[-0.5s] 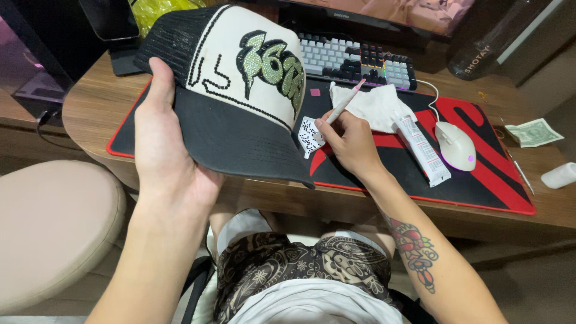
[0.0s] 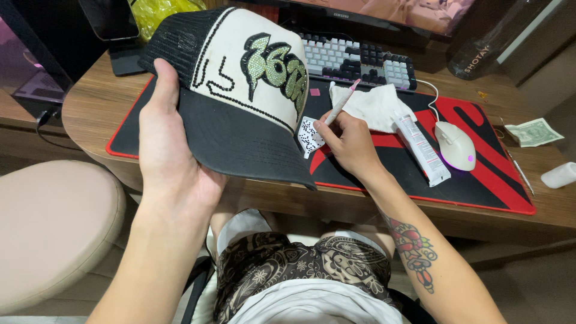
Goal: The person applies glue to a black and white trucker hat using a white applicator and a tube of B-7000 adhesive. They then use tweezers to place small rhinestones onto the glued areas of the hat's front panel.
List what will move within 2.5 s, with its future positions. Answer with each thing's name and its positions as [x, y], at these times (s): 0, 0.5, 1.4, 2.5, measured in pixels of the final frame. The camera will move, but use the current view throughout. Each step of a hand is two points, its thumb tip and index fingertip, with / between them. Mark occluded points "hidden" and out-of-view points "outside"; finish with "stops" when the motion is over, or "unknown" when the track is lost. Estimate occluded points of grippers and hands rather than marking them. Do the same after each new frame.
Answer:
black and white trucker hat: [239, 88] [272, 111] [337, 166] [335, 164]
white applicator pen with pink end: [342, 103] [417, 101] [473, 169] [473, 166]
left hand: [159, 59]/[214, 45] [214, 82]/[267, 89] [293, 141]/[320, 142] [292, 140]/[321, 140]
right hand: [316, 124]/[318, 131] [379, 104]/[379, 109] [389, 149]/[388, 154] [386, 147]/[385, 152]

